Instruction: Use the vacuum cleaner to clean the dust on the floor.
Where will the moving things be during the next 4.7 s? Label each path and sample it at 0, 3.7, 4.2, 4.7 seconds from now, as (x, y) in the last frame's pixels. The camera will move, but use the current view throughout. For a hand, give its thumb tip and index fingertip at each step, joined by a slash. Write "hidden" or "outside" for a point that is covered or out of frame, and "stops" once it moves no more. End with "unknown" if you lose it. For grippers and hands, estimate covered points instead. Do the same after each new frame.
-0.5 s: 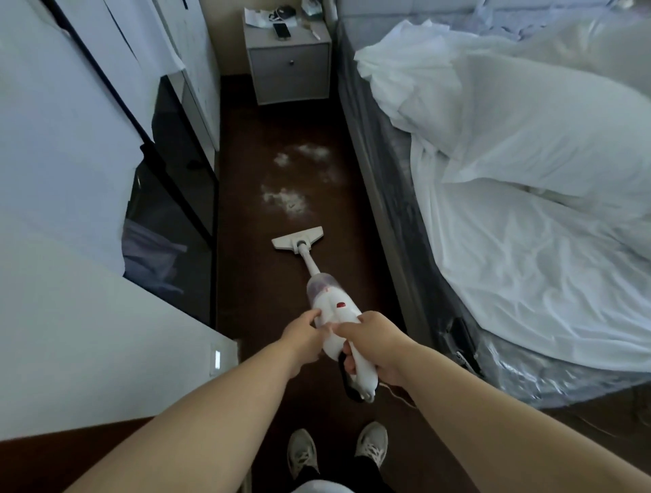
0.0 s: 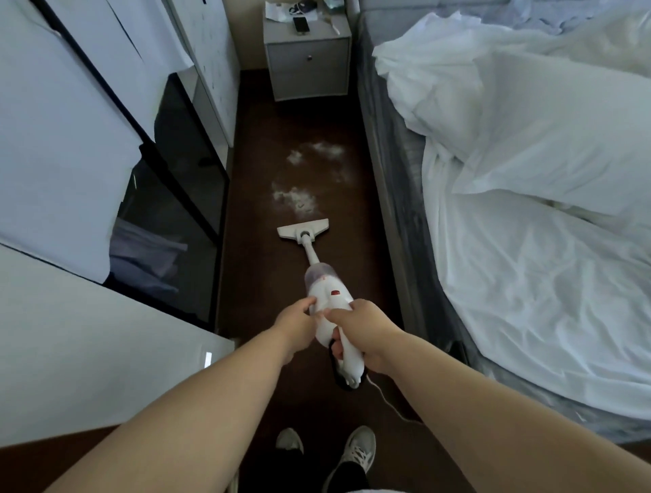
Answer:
white corded stick vacuum cleaner: (327, 291) (261, 170) (258, 154) (286, 214)
right hand: (323, 307)/(333, 312) (262, 183)/(275, 183) (258, 166)/(276, 165) (288, 219)/(303, 217)

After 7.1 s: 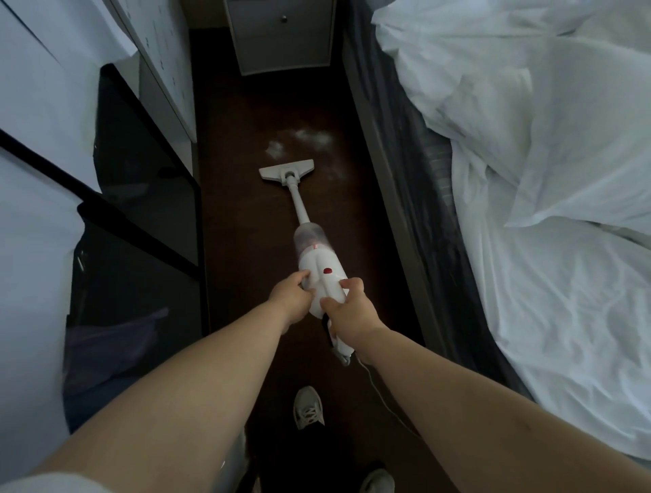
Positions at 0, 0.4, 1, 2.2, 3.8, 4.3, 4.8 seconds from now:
white corded stick vacuum cleaner: (319, 263) (357, 296) (382, 302) (295, 159) (391, 310) (434, 319) (398, 230)
left hand: (312, 287)/(306, 266) (350, 324)/(341, 297) (372, 335)/(362, 307) (289, 189)/(286, 174) unknown
right hand: (324, 299)/(340, 283) (375, 333)/(387, 314) (409, 336)/(414, 315) (299, 173)/(314, 166) (418, 327)/(425, 309) (473, 347)/(478, 330) (424, 244)/(433, 238)

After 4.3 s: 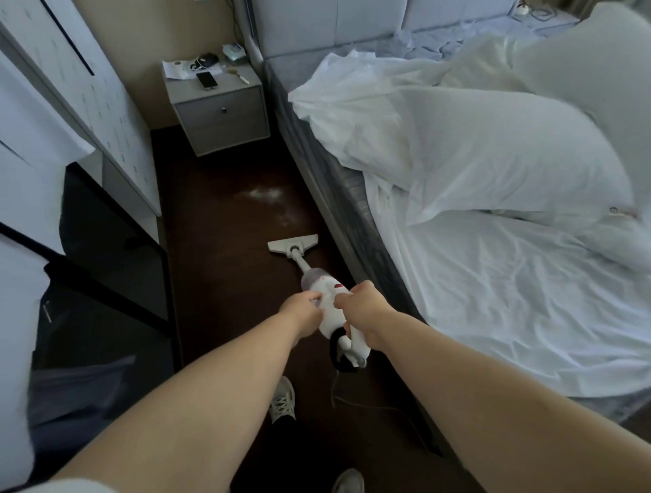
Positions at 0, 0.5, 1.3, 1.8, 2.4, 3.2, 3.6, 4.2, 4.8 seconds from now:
white corded stick vacuum cleaner: (325, 290) (296, 234) (286, 187) (316, 160) (322, 148) (265, 134) (250, 132) (266, 160) (299, 207)
left hand: (321, 312)/(319, 297) (291, 256)/(292, 242) (284, 212)/(286, 200) (318, 184)/(314, 176) (328, 170)/(320, 167) (270, 157)/(266, 153) (253, 153)/(251, 148) (270, 179)/(266, 177) (303, 227)/(297, 221)
right hand: (339, 294)/(353, 288) (303, 235)/(317, 232) (290, 188)/(302, 183) (330, 160)/(335, 155) (337, 146)/(340, 142) (273, 132)/(280, 128) (255, 130)/(265, 127) (276, 160)/(285, 155) (315, 208)/(325, 200)

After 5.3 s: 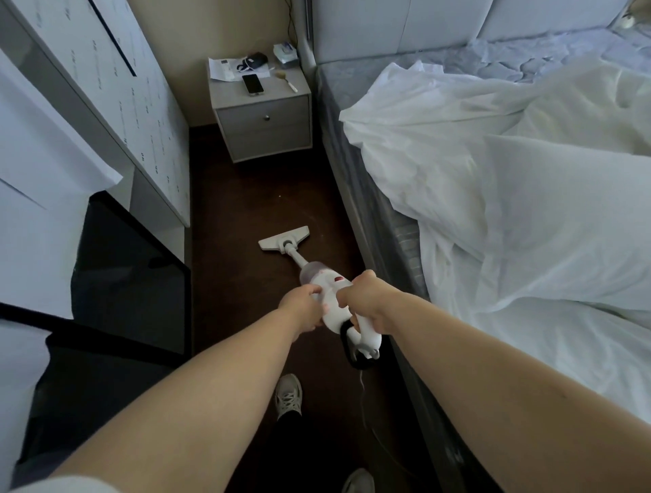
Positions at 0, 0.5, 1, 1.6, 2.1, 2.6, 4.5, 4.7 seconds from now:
white corded stick vacuum cleaner: (327, 282) (277, 213) (266, 184) (270, 180) (295, 218) (351, 336) (324, 167) (335, 155)
left hand: (324, 307)/(319, 289) (271, 236)/(274, 226) (262, 207)/(264, 200) (267, 200)/(269, 196) (292, 240)/(296, 230) (347, 360)/(348, 338) unknown
right hand: (343, 298)/(359, 282) (278, 217)/(301, 212) (265, 185)/(285, 182) (272, 179)/(289, 177) (304, 222)/(323, 214) (372, 368)/(392, 344) (329, 176)/(347, 174) (344, 155)/(357, 157)

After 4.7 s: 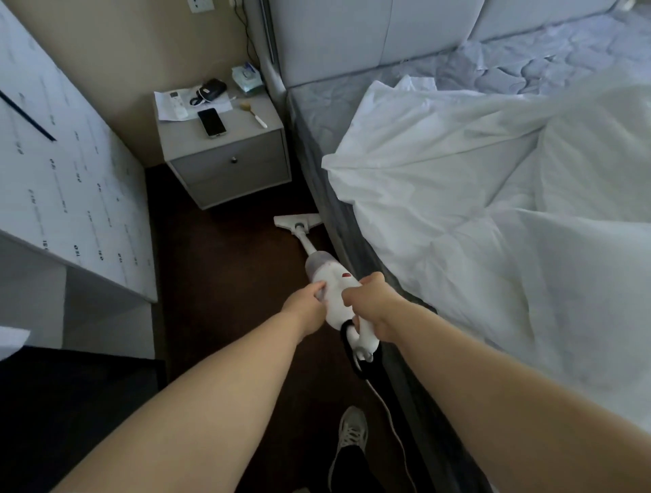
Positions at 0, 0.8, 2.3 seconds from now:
white corded stick vacuum cleaner: (331, 276) (330, 310) outside
left hand: (325, 300)/(322, 278) (331, 333)/(325, 316) outside
right hand: (346, 297)/(362, 283) (356, 333)/(360, 310) outside

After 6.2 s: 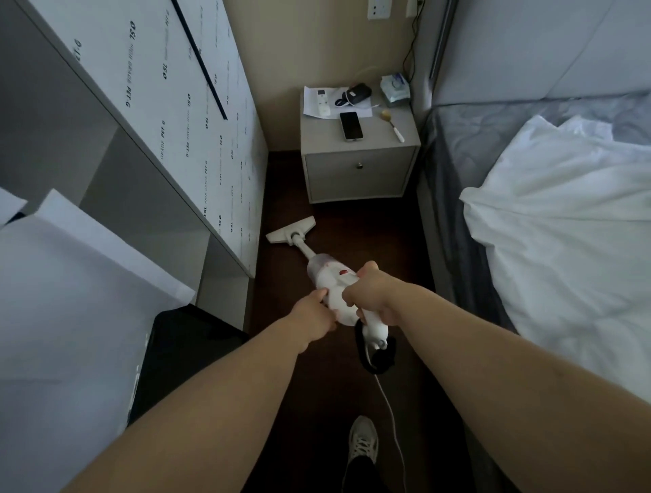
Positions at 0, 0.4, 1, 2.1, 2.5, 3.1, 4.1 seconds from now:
white corded stick vacuum cleaner: (333, 276) (339, 378) outside hidden hidden hidden hidden
right hand: (350, 299)/(360, 273) (364, 425)/(379, 381) outside unknown

